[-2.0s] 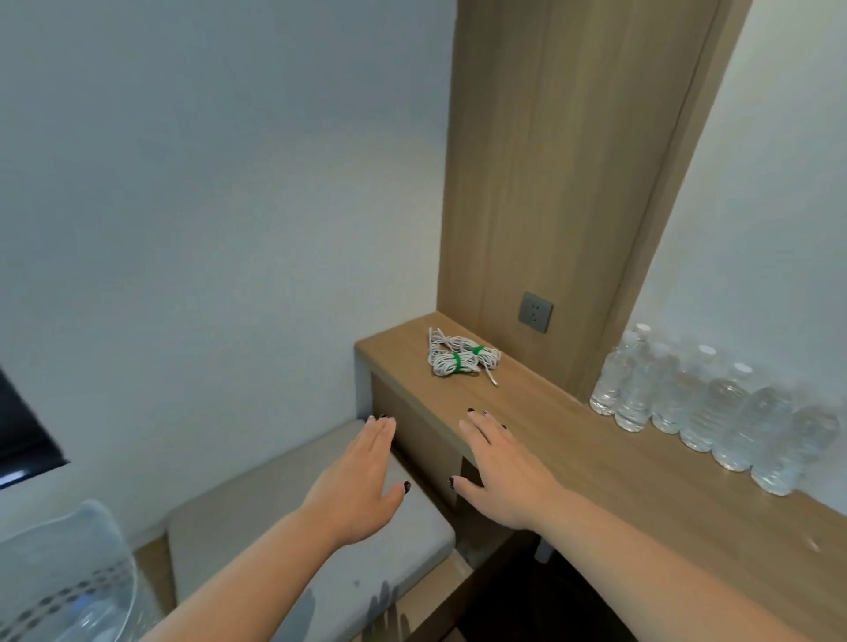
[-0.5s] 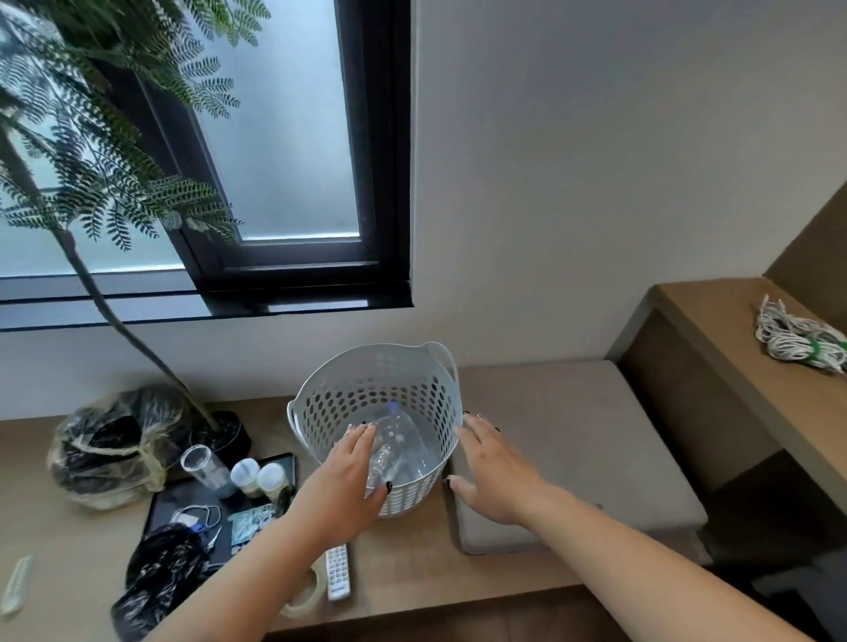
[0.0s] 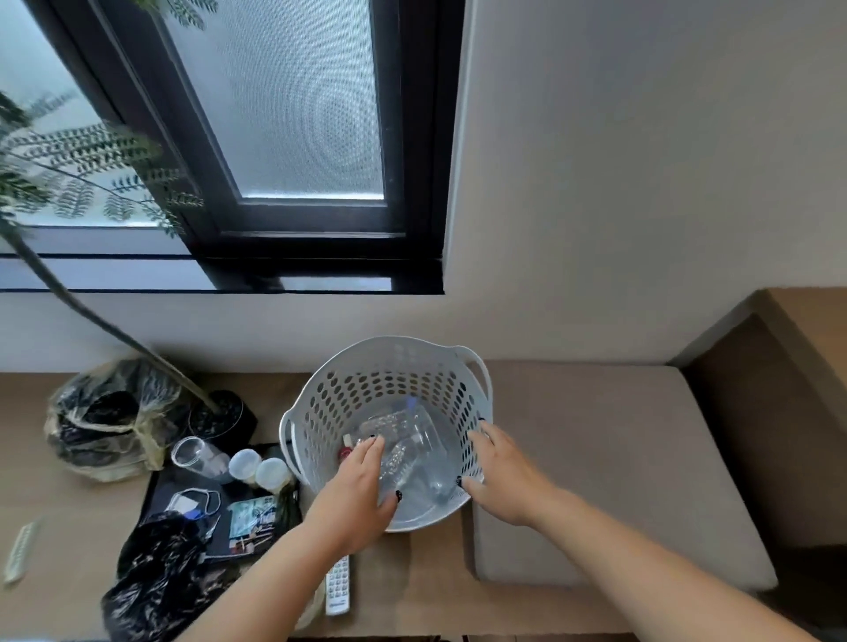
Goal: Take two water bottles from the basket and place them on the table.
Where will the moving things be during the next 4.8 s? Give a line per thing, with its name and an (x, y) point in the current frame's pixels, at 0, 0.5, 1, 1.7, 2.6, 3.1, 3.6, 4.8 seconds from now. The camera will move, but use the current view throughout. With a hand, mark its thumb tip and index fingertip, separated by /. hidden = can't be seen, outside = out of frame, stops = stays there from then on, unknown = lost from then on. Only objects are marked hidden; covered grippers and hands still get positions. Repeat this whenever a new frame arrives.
ribbed water bottle with white cap: (402, 461) (402, 461) (402, 461) (410, 474) (389, 417) (515, 459) outside hidden
smooth water bottle with blue cap: (426, 437) (426, 437) (426, 437) (429, 440) (446, 422) (601, 511) outside hidden
left hand: (400, 480)/(379, 423) (382, 463)/(354, 441) (375, 467)/(349, 441) (399, 476)/(388, 462) (404, 412)/(403, 391) (538, 467)/(549, 425) outside unknown
right hand: (459, 472)/(472, 420) (423, 451)/(438, 426) (413, 442)/(430, 431) (418, 449)/(441, 438) (419, 410)/(457, 403) (579, 490)/(614, 482) outside unknown

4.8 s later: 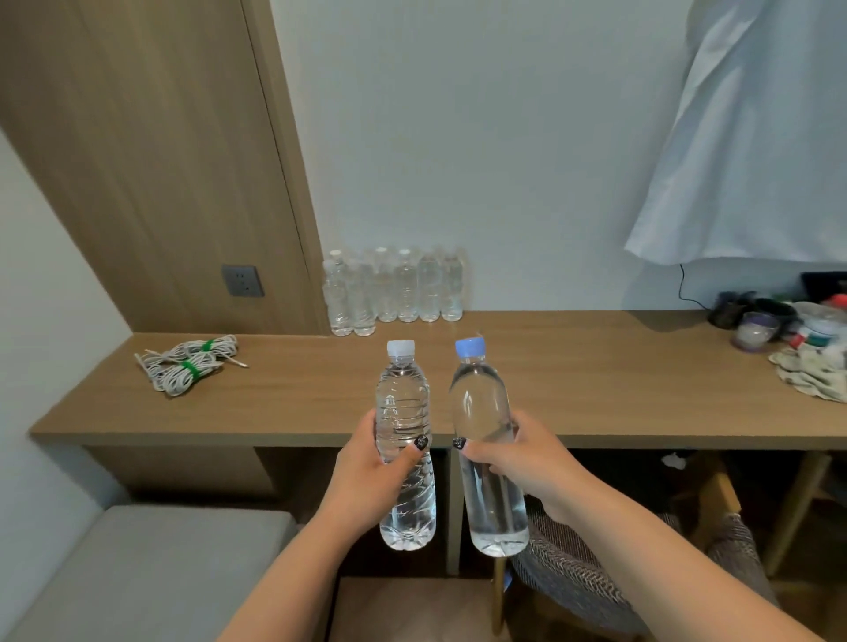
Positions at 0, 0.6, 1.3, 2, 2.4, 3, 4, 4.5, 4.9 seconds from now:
ribbed water bottle with white cap: (405, 446) (399, 329) (393, 303) (385, 293) (383, 291) (382, 292) (386, 305) (384, 298) (384, 298)
smooth water bottle with blue cap: (486, 449) (459, 333) (445, 303) (416, 298) (414, 299) stops
left hand: (418, 445)/(408, 410) (413, 328)/(394, 310) (403, 313)/(394, 291) (399, 302)/(382, 291) (393, 302)/(374, 287) (386, 310)/(375, 307) (381, 326)/(383, 330) (367, 310)/(368, 309) (369, 310)/(351, 298)
right hand: (459, 446)/(473, 422) (439, 331)/(453, 320) (429, 307)/(443, 299) (406, 305)/(418, 294) (401, 307)/(413, 301) (407, 305)/(418, 296) (405, 305)/(415, 297) (399, 314)/(406, 311) (396, 310)/(390, 290)

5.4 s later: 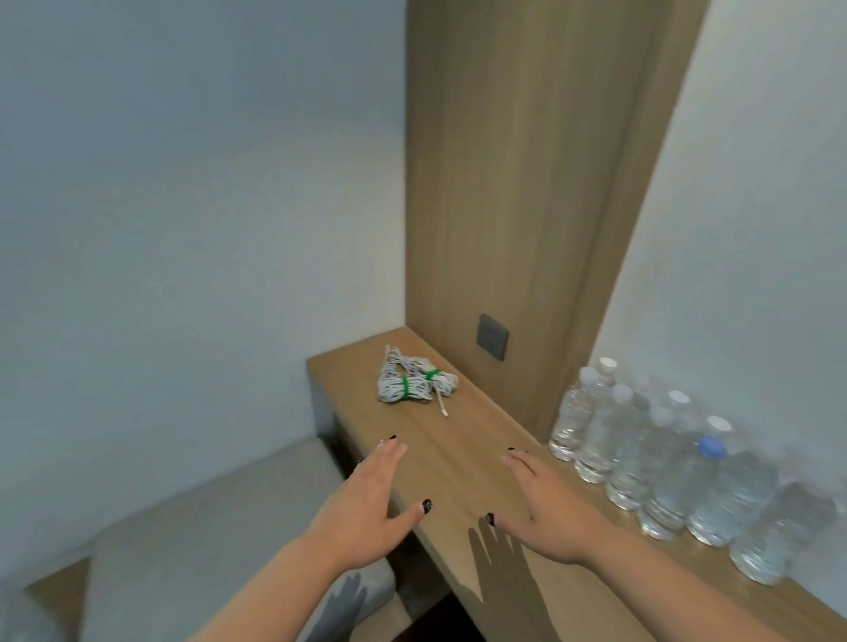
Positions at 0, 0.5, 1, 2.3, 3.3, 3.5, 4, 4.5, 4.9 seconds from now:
left hand: (428, 495)/(405, 428) (115, 567)/(107, 499) outside outside outside outside outside outside outside
right hand: (484, 509)/(498, 443) (188, 546)/(221, 468) outside outside outside outside outside outside outside

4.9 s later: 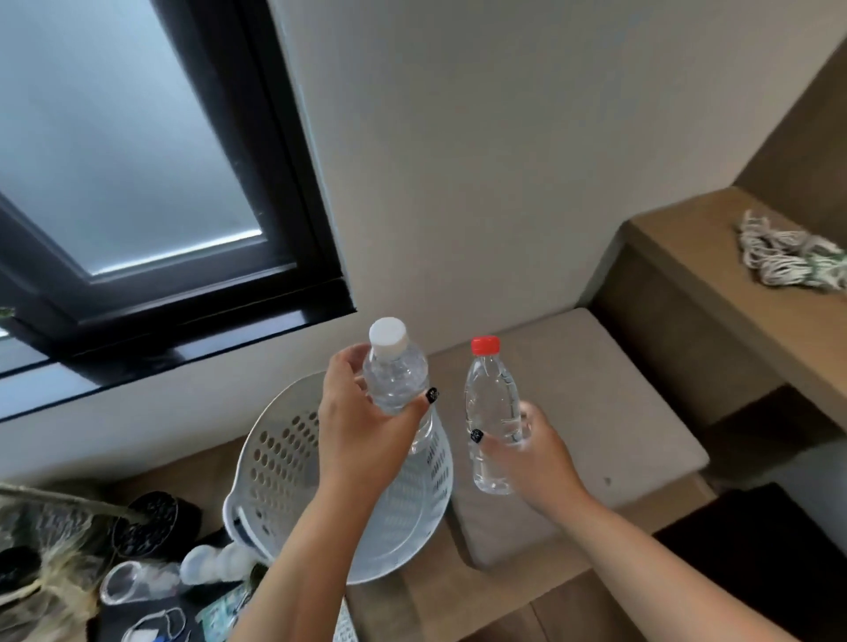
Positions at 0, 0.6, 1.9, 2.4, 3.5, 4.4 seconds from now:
clear water bottle with white cap: (400, 387) outside outside outside outside outside
small water bottle with red cap: (494, 416) outside outside outside outside outside
left hand: (434, 397)/(384, 346) outside outside outside outside outside
right hand: (482, 436)/(500, 408) outside outside outside outside outside

